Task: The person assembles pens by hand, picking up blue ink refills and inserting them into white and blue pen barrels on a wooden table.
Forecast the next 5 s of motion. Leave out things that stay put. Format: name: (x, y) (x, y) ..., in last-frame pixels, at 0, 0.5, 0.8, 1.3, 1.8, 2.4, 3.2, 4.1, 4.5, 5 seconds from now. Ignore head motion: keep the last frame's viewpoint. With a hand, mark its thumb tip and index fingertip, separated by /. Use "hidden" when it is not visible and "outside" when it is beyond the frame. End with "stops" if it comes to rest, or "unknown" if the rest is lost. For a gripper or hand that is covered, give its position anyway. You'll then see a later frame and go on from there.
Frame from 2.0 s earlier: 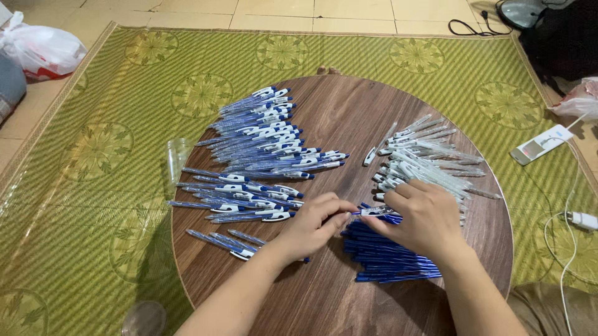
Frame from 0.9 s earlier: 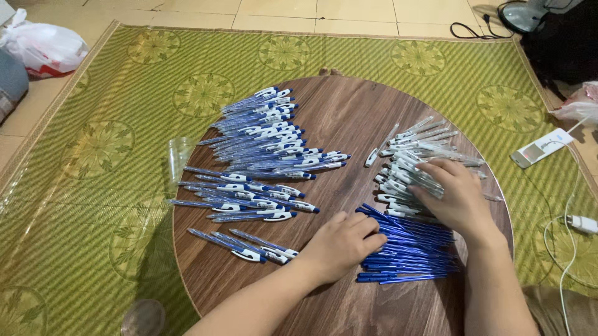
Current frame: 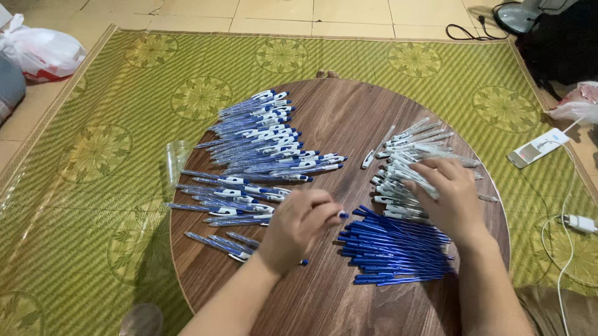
clear pen barrel with white clip: (329, 217) (355, 205) (360, 208) (363, 214) (374, 216) (374, 226) (417, 180) hidden hidden hidden
blue ink refill: hidden hidden hidden (336, 219) (351, 221) (347, 227) (350, 221) (336, 187) stops
left hand: (344, 222)/(341, 210) (341, 207)/(335, 204) (346, 209)/(341, 212) (355, 218)/(357, 204) (363, 226)/(369, 207) (357, 236)/(357, 232) (342, 225)/(339, 225) (330, 203)/(326, 204) (327, 200)/(322, 203) (326, 200)/(321, 202)
right hand: (408, 182)/(409, 166) (363, 207)/(356, 195) (368, 210)/(364, 198) (358, 219)/(367, 208) (364, 224)/(390, 214) (360, 232)/(390, 220) (414, 183)/(406, 168) (380, 183)/(377, 177) (353, 171)/(349, 162) (373, 171)/(369, 169)

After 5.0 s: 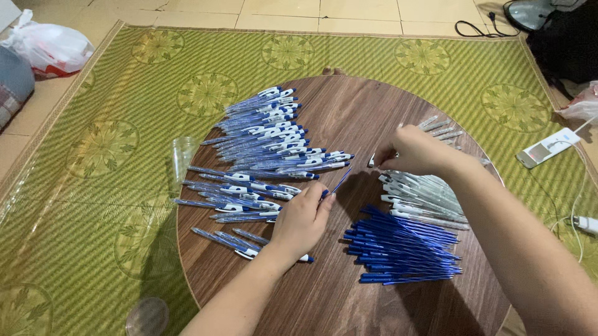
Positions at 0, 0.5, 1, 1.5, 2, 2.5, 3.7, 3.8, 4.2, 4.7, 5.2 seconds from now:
blue ink refill: (339, 183) (338, 184) (339, 183) (338, 181) (333, 194) (344, 189) hidden hidden hidden hidden hidden
clear pen barrel with white clip: (257, 217) (257, 217) (257, 217) (257, 217) (257, 217) (257, 217) hidden hidden hidden (325, 211) (356, 204)
left hand: (332, 198)/(327, 200) (332, 197)/(327, 200) (332, 197)/(327, 200) (330, 194)/(326, 197) (332, 201)/(331, 200) (321, 187)/(325, 197) (308, 197)/(307, 186) (302, 209)/(295, 202) (303, 219)/(292, 216) (309, 196)/(312, 194) (341, 204)/(331, 208)
right hand: (379, 169)/(376, 167) (385, 176)/(381, 176) (388, 180)/(386, 179) (372, 158)/(369, 153) (349, 197)/(341, 197) (372, 191)/(360, 185) (391, 221)/(392, 218) (388, 216)/(387, 212) (378, 206)/(374, 201) (329, 225)/(331, 194) (363, 207)/(358, 198)

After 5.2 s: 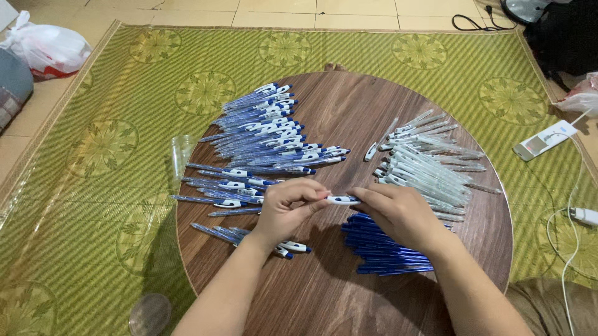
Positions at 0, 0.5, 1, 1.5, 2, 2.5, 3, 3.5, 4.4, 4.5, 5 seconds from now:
clear pen barrel with white clip: (351, 200) (360, 194) (362, 195) (366, 204) (367, 201) (422, 167) hidden hidden hidden hidden hidden
blue ink refill: hidden (328, 192) (341, 197) (336, 210) (346, 208) (352, 205) (354, 201) (351, 188) (351, 191) (351, 190) (349, 204)
left hand: (336, 200)/(326, 204) (316, 182)/(315, 199) (336, 194)/(346, 189) (338, 199)/(333, 212) (347, 208)/(325, 211) (338, 210)/(327, 215) (336, 210)/(326, 211) (323, 185)/(328, 211) (331, 193)/(318, 211) (331, 192)/(318, 213) (337, 203)/(321, 210)
right hand: (358, 203)/(353, 194) (358, 201)/(359, 185) (356, 205)/(358, 188) (351, 212)/(370, 202) (355, 209)/(370, 199) (418, 163)/(415, 149) (413, 162)/(404, 150) (377, 189)/(368, 185) (380, 189)/(371, 188) (381, 190)/(371, 187) (371, 204)/(367, 208)

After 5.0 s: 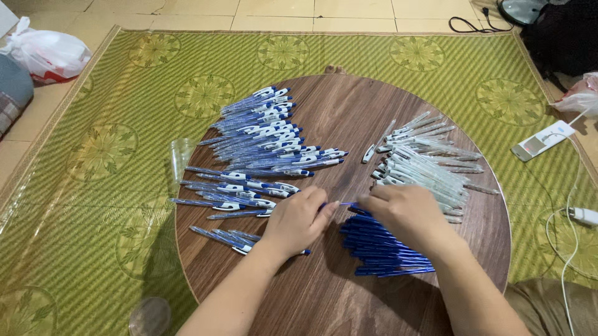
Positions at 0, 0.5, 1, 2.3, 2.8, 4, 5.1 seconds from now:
blue ink refill: (348, 204) (360, 216) hidden hidden hidden hidden hidden
clear pen barrel with white clip: hidden hidden hidden hidden (304, 202) (342, 201) (348, 210)
left hand: (336, 204)/(321, 211) (334, 198)/(336, 180) (331, 197)/(333, 180) (296, 204)/(293, 189) (333, 213)/(334, 204) (333, 203)/(328, 192) (341, 200)/(340, 203)
right hand: (370, 205)/(366, 209) (369, 224)/(367, 217) (379, 169)/(388, 141) (391, 164)/(404, 141) (387, 165)/(398, 144) (338, 206)/(326, 182) (342, 217)/(344, 202)

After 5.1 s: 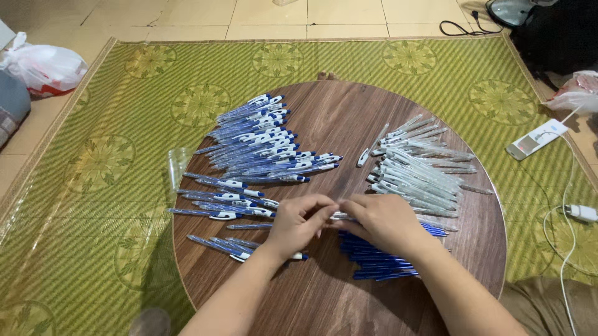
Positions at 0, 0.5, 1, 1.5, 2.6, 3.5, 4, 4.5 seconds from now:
clear pen barrel with white clip: (344, 216) (342, 209) (340, 212) (346, 205) (388, 196) (388, 204) (402, 190) (414, 178)
blue ink refill: hidden hidden hidden (331, 205) (349, 193) (345, 198) (342, 210) (340, 189)
left hand: (336, 206)/(336, 209) (333, 204)/(338, 204) (331, 210)/(332, 208) (324, 195)/(336, 193) (325, 198)/(331, 199) (323, 198)/(330, 199) (338, 212)/(345, 202) (322, 200)/(325, 195)
right hand: (338, 223)/(340, 208) (343, 213)/(351, 207) (343, 218)/(349, 215) (345, 208)/(345, 203) (372, 196)/(378, 192) (366, 200)/(374, 196) (353, 214)/(361, 209) (398, 175)/(402, 172)

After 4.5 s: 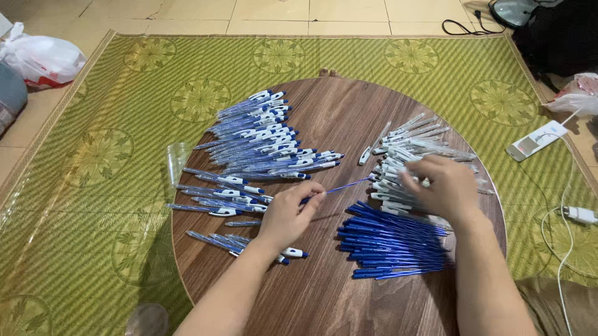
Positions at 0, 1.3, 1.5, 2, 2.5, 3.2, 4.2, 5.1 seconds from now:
clear pen barrel with white clip: (260, 223) (260, 223) (267, 222) (301, 197) (343, 201) (355, 194) (390, 173) (423, 165)
blue ink refill: hidden hidden hidden hidden hidden (328, 192) (344, 206) (354, 194)
left hand: (325, 198)/(327, 193) (314, 209)/(317, 204) (307, 232)/(303, 222) (320, 201)/(321, 190) (333, 199)/(327, 205) (315, 187)/(314, 192) (348, 217)/(354, 199) (333, 201)/(342, 196)
right hand: (400, 174)/(405, 171) (389, 219)/(388, 216) (386, 215)/(383, 208) (369, 192)/(370, 185) (345, 207)/(338, 192) (353, 198)/(347, 185) (376, 188)/(363, 192) (385, 186)/(385, 174)

